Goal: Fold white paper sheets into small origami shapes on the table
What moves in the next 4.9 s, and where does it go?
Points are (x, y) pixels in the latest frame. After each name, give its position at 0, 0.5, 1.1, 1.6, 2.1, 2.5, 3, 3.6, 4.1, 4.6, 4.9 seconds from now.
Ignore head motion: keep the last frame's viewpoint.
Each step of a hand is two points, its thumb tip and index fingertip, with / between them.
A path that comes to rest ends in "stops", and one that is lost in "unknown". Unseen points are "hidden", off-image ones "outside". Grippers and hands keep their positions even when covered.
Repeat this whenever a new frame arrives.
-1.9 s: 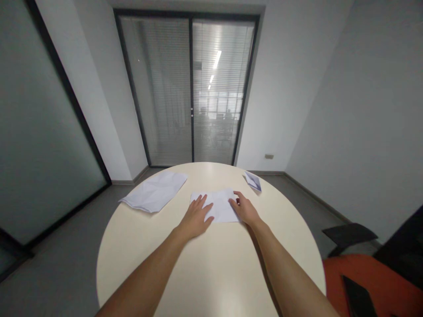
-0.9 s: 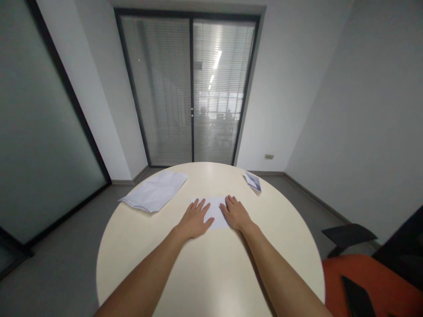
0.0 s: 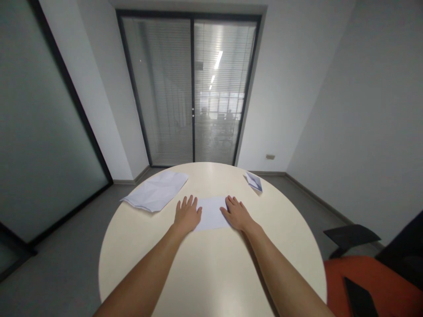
white paper sheet: (212, 212) (214, 211) (209, 208) (214, 206) (213, 205) (214, 204) (215, 200) (215, 199) (216, 207) (217, 209) (214, 210)
left hand: (201, 208)/(197, 198) (211, 215)/(208, 203) (203, 205)/(199, 199) (213, 219)/(213, 207) (212, 216)/(211, 204) (210, 216)/(211, 206) (199, 201)/(200, 202) (199, 194)/(197, 197) (197, 197)/(197, 198) (211, 214)/(212, 201) (211, 216)/(211, 205)
right hand: (221, 208)/(225, 198) (223, 207)/(226, 198) (213, 221)/(210, 207) (218, 213)/(216, 203) (217, 220)/(214, 204) (216, 216)/(213, 207) (229, 202)/(227, 201) (234, 194)/(235, 187) (234, 193)/(238, 186) (234, 200)/(234, 191) (219, 207)/(215, 198)

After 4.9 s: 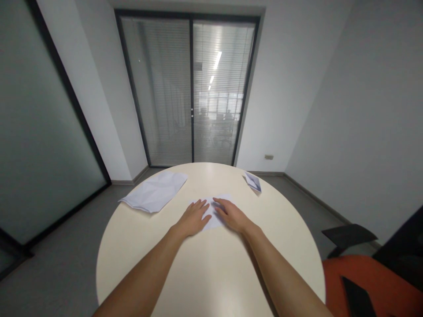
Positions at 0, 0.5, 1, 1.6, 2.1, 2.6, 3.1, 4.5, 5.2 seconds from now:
white paper sheet: (213, 210) (214, 211) (214, 209) (212, 206) (211, 202) stops
left hand: (210, 216)/(210, 205) (210, 217)/(213, 208) (211, 213)/(214, 211) (214, 215)/(212, 208) (207, 212)/(207, 206) (211, 220)/(212, 209) (209, 214)/(211, 212) (201, 206)/(202, 203) (208, 211)/(211, 208)
right hand: (218, 208)/(214, 199) (223, 207)/(221, 200) (218, 211)/(219, 204) (220, 210)/(219, 206) (217, 217)/(213, 211) (214, 223)/(213, 206) (216, 224)/(214, 208) (220, 212)/(215, 201) (215, 214)/(210, 211)

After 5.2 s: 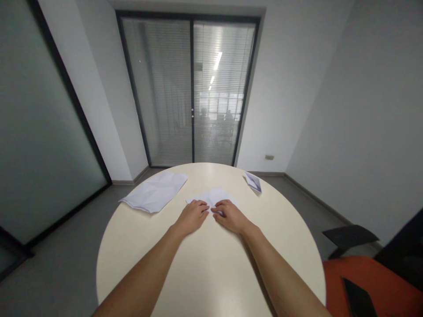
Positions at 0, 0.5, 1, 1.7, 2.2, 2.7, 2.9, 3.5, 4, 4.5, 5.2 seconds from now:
left hand: (208, 211)/(211, 209) (203, 210)/(203, 202) (205, 212)/(205, 203) (207, 214)/(210, 209) (206, 212)/(209, 212) (208, 212)/(210, 214) (208, 211)/(211, 213) (209, 213)/(210, 216) (210, 217)/(211, 215) (210, 217)/(214, 212) (211, 219)/(213, 207)
right hand: (215, 215)/(210, 212) (212, 225)/(205, 213) (212, 224)/(206, 212) (212, 219)/(209, 214) (215, 217)/(211, 212) (219, 207)/(219, 212) (219, 207)/(221, 213) (220, 206)/(219, 201) (220, 207)/(219, 198) (220, 208)/(215, 205) (215, 217)/(213, 204)

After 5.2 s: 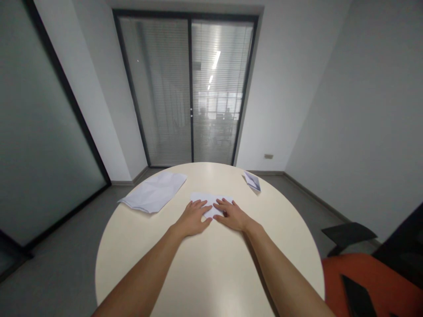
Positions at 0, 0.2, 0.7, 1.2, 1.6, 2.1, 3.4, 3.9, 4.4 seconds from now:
right hand: (215, 217)/(213, 204) (217, 212)/(213, 205) (217, 213)/(216, 201) (219, 210)/(219, 200) (214, 216)/(211, 205) (215, 215)/(218, 201) (214, 219)/(212, 207) (218, 211)/(214, 207) (222, 208)/(222, 196)

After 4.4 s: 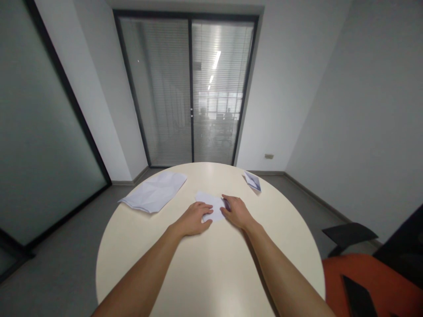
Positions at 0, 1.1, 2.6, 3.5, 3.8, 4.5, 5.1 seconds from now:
white paper sheet: (213, 206) (214, 207) (211, 206) (213, 206) (213, 207) (212, 204) (213, 197)
left hand: (211, 222)/(215, 212) (211, 223)/(216, 215) (212, 218)/(212, 205) (213, 220)/(214, 204) (214, 225)/(213, 207) (211, 216)/(210, 205) (199, 201)/(199, 202)
right hand: (222, 208)/(222, 196) (220, 209)/(215, 206) (213, 214)/(210, 203) (212, 213)/(209, 202) (216, 211)/(214, 202) (222, 214)/(213, 205) (227, 198)/(225, 195)

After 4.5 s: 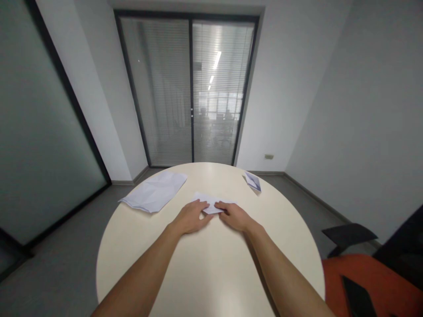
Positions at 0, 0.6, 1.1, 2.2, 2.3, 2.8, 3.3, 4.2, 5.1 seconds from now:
left hand: (211, 216)/(210, 205) (199, 201)/(199, 202) (198, 199)/(198, 194) (203, 212)/(211, 210) (204, 212)/(212, 211) (203, 212)/(212, 210) (201, 212)/(210, 208) (208, 212)/(210, 210) (209, 213)/(209, 210)
right hand: (222, 214)/(213, 205) (226, 198)/(225, 195) (230, 195)/(233, 187) (217, 210)/(214, 205) (219, 210)/(215, 203) (218, 209)/(214, 206) (213, 218)/(209, 213) (217, 213)/(216, 214) (218, 216)/(210, 213)

